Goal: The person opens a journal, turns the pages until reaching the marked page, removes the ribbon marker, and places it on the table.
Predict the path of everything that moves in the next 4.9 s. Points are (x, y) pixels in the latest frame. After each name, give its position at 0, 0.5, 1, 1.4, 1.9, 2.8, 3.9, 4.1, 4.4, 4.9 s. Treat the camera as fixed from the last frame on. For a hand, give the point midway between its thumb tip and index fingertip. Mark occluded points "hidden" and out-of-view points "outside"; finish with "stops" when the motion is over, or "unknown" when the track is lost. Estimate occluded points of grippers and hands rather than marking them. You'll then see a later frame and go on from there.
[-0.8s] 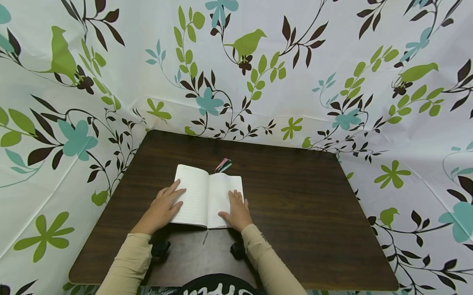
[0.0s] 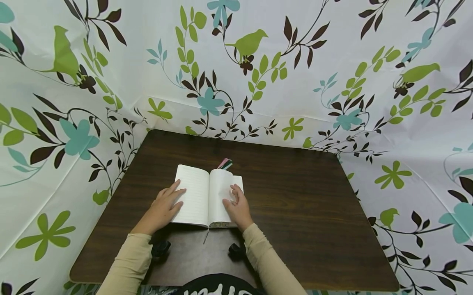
cream bookmark with pink tassel: hidden hidden (218, 198) (218, 198) (218, 199) (255, 194) (317, 199) stops
right hand: (224, 194) (227, 192) (200, 209) (207, 203) (215, 200) (256, 193) (267, 200) (244, 206) (233, 207) (234, 211)

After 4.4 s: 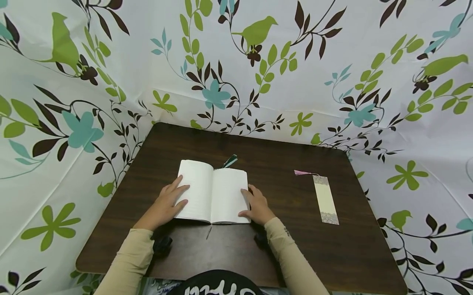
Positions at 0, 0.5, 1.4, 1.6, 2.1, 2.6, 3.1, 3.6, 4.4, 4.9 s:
right hand: (237, 204) (238, 208) (235, 196) (226, 197) (204, 214) (205, 215) (223, 210) (238, 208) (235, 206) (234, 199)

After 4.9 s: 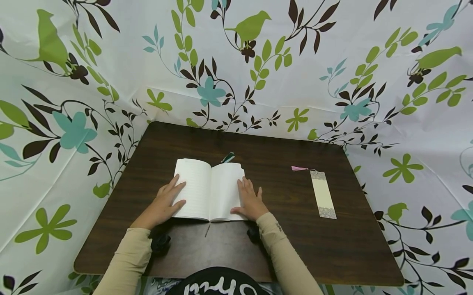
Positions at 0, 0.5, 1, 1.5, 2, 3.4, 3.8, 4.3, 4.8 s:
right hand: (231, 197) (223, 193) (200, 212) (208, 210) (233, 205) (235, 195) (219, 196) (206, 202) (199, 211)

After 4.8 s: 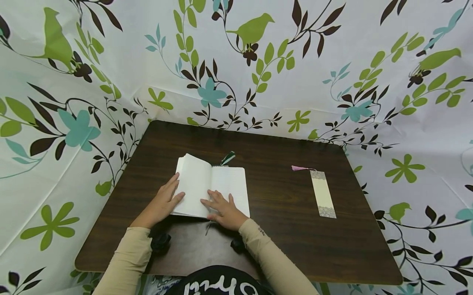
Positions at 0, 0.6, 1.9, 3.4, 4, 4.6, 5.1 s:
mint green bookmark with dark green tassel: hidden hidden hidden (222, 186) (221, 187) (227, 189) (267, 184)
right hand: (200, 210) (228, 200) (233, 193) (222, 186) (223, 186) (225, 188) (267, 183)

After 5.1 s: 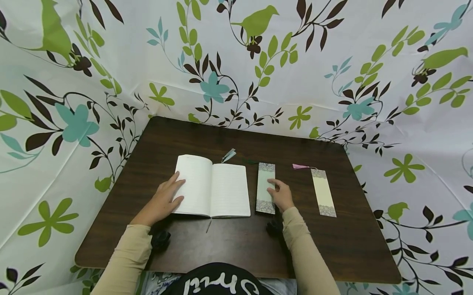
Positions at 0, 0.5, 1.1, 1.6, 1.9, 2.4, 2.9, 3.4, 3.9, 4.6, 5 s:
mint green bookmark with dark green tassel: (266, 188) (293, 192) (301, 192) stops
right hand: (266, 186) (295, 190) (302, 191) (301, 191) (297, 188) (247, 198) (238, 201) (236, 188) (213, 194) (209, 208) (232, 203)

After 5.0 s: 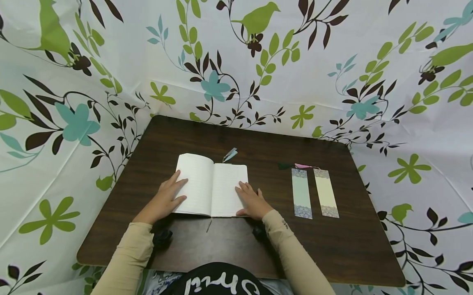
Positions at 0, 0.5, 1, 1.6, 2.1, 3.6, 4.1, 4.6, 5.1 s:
right hand: (233, 203) (238, 200) (232, 192) (207, 198) (204, 206) (239, 202) (234, 198) (225, 191) (199, 210)

